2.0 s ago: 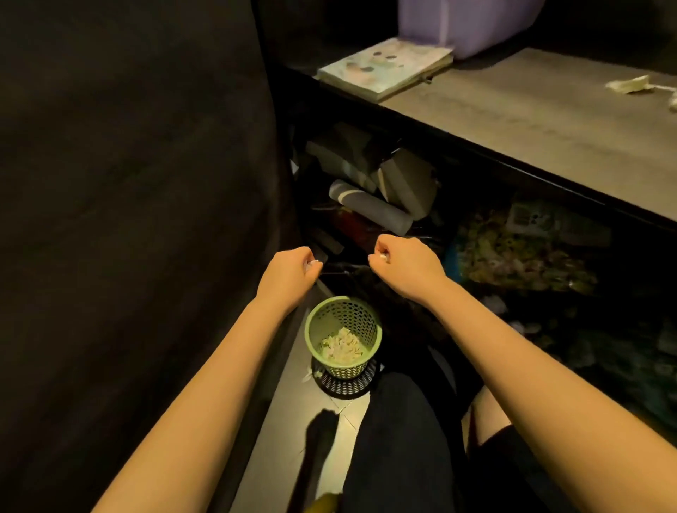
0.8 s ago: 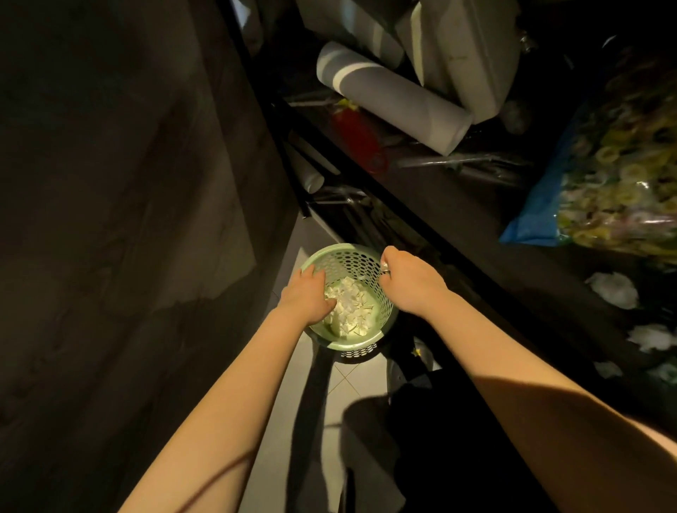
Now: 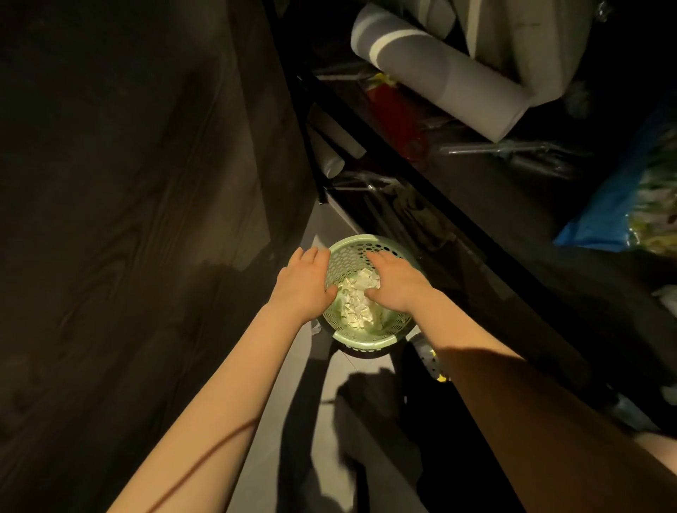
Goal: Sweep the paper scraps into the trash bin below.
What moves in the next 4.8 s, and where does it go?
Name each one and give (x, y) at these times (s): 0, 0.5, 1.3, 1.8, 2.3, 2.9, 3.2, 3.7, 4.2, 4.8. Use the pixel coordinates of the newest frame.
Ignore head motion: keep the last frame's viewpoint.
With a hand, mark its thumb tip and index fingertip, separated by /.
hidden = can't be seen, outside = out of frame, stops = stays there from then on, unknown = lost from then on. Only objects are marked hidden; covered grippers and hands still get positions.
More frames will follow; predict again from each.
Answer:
right hand: (364, 289)/(367, 247) (391, 285)/(397, 234) unknown

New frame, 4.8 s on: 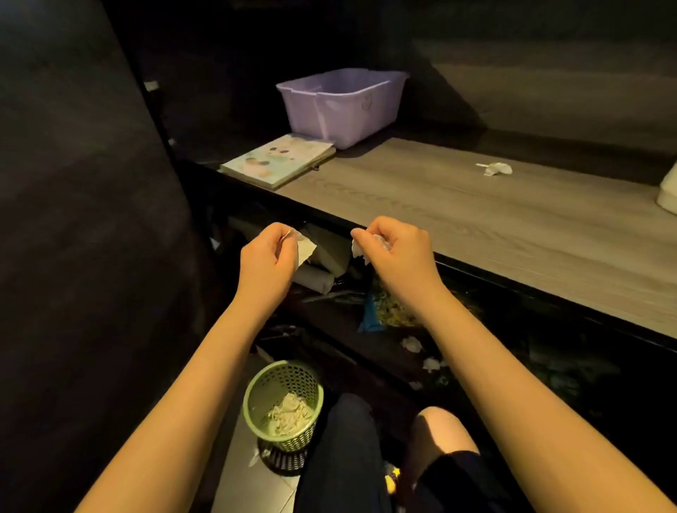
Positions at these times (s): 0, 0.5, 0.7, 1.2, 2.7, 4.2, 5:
flat cream paper scrap: (304, 249) (242, 339) (241, 356) hidden hidden hidden hidden
crumpled white paper wad: (362, 248) (282, 334) (275, 349) (287, 350) hidden hidden hidden
left hand: (288, 235)/(301, 243) (227, 330)/(237, 334) (231, 350)/(238, 357) (263, 368)/(262, 373) (249, 393)/(243, 391) (337, 222)/(327, 194) (484, 180)/(478, 161)
right hand: (354, 231)/(363, 254) (275, 324)/(284, 341) (269, 341)/(278, 353) (275, 350)/(286, 358) (275, 390)/(277, 371) (384, 220)/(382, 205) (516, 177)/(520, 158)

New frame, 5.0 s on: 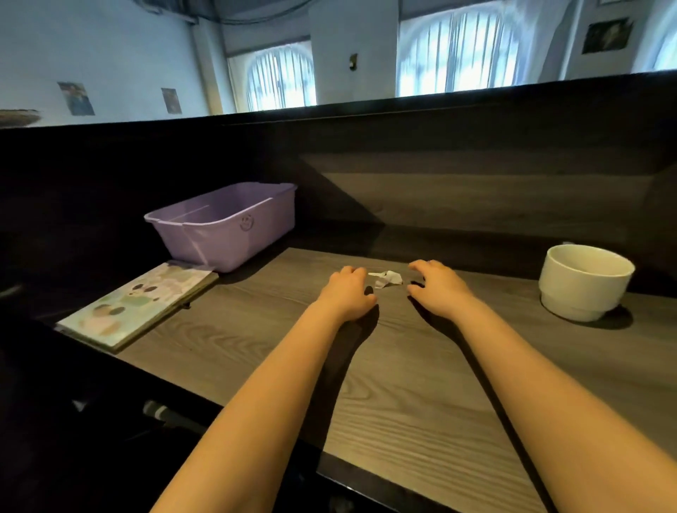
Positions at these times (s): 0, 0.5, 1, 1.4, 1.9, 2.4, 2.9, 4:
thin twisted paper scrap: (380, 279) (380, 279) (380, 279) (380, 279) (372, 272) (351, 253) (274, 278) outside
small torn white paper piece: (394, 277) (398, 264) (409, 257) (390, 274) (395, 263) (398, 264) (341, 272) outside
left hand: (374, 295)/(367, 272) (374, 278)/(368, 258) (384, 272)/(383, 270) (366, 271)/(367, 263) (377, 279)/(374, 268) (357, 259)/(358, 258) (281, 283)/(282, 286) outside
right hand: (407, 285)/(408, 263) (403, 265)/(401, 268) (414, 261)/(411, 257) (388, 280)/(383, 272) (395, 264)/(394, 263) (398, 264)/(397, 264) (340, 273)/(341, 271) outside

